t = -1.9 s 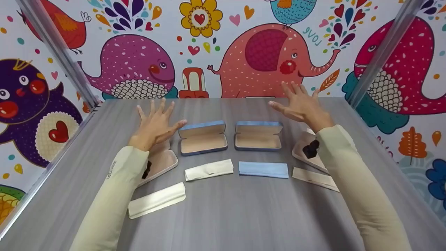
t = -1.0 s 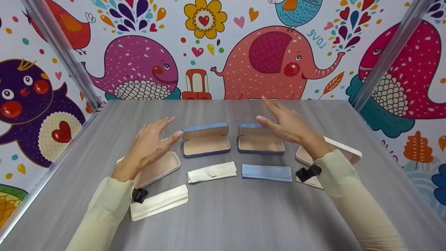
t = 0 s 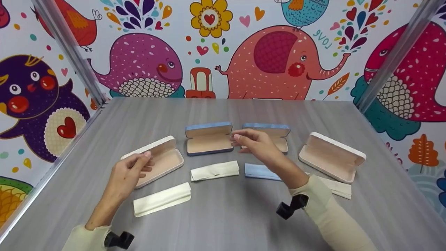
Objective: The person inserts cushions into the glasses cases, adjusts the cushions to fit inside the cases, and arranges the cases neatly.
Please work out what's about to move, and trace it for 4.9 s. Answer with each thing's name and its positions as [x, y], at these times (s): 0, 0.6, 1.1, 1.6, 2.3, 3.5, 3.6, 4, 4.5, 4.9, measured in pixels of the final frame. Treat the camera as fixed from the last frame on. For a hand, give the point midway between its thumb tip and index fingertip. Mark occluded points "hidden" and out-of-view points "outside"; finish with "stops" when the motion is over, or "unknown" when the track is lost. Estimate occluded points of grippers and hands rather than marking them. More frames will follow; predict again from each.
folded cream cloth: [162, 199] [162, 199] [162, 199] [162, 199] [162, 200] [162, 187] [162, 184] [160, 179] [157, 173] [156, 169]
left hand: [151, 160] [138, 187] [139, 197] [139, 201] [139, 206] [144, 193] [144, 191] [141, 184] [136, 181] [135, 179]
right hand: [232, 139] [210, 161] [192, 178] [185, 186] [185, 191] [186, 179] [185, 175] [183, 169] [179, 163] [177, 158]

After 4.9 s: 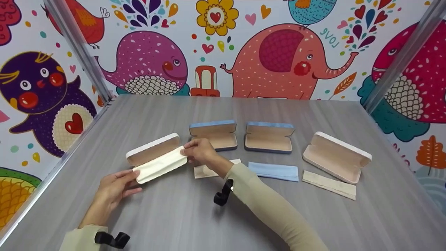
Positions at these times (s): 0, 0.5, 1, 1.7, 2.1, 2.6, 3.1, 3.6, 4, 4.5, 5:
left hand: [140, 175] [136, 174] [138, 174] [138, 174] [139, 175] [139, 176] [128, 174] [122, 164] [127, 162] stops
right hand: [181, 155] [179, 154] [179, 153] [181, 154] [181, 155] [181, 155] [184, 152] [181, 137] [177, 138] stops

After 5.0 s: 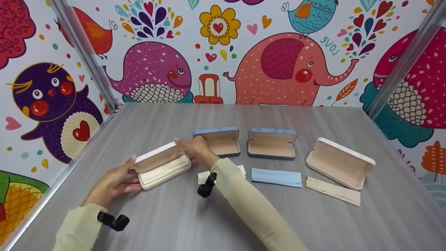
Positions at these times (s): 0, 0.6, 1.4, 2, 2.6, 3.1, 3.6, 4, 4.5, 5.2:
left hand: [135, 167] [135, 168] [135, 171] [139, 173] [141, 175] [141, 177] [143, 180] stops
right hand: [181, 146] [180, 148] [179, 151] [180, 151] [182, 154] [183, 156] [185, 159] [186, 161] stops

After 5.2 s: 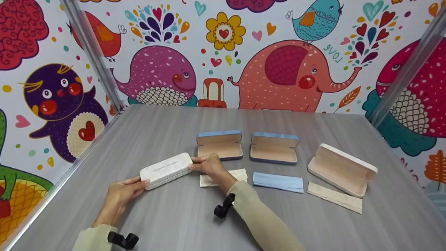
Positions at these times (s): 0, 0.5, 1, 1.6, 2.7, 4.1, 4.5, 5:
creased cream cloth: [212, 180] [212, 180] [212, 180] [212, 180] [212, 180] [225, 178] [224, 179] [224, 175]
left hand: [146, 183] [144, 183] [140, 179] [148, 175] [192, 176] [206, 181] [204, 181] [206, 176]
right hand: [189, 165] [189, 166] [186, 163] [194, 161] [228, 164] [240, 172] [242, 176] [243, 173]

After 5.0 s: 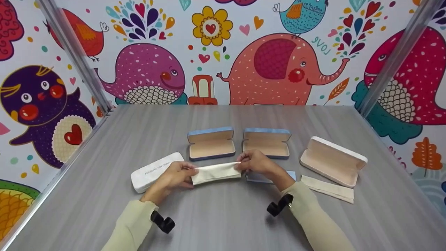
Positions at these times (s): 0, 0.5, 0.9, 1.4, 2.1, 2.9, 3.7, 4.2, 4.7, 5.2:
creased cream cloth: [216, 173] [216, 164] [214, 158] [213, 153] stops
left hand: [199, 175] [196, 166] [195, 160] [193, 155] [191, 150] [190, 149] [186, 145] [182, 136] [189, 137] [192, 138]
right hand: [236, 169] [235, 162] [235, 156] [232, 150] [229, 145] [230, 145] [237, 147] [232, 134] stops

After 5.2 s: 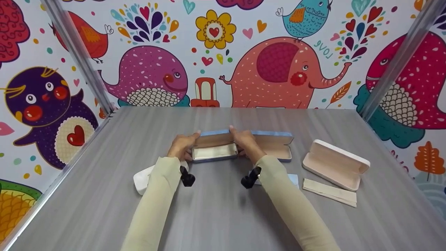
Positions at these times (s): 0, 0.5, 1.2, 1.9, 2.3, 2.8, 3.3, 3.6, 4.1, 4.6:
left hand: [194, 140] [194, 140] [193, 145] [195, 149] [196, 151] [195, 152] [195, 153] [195, 153] [196, 150] [195, 145]
right hand: [233, 137] [233, 137] [233, 140] [233, 143] [234, 147] [235, 148] [236, 148] [235, 150] [232, 146] [239, 147]

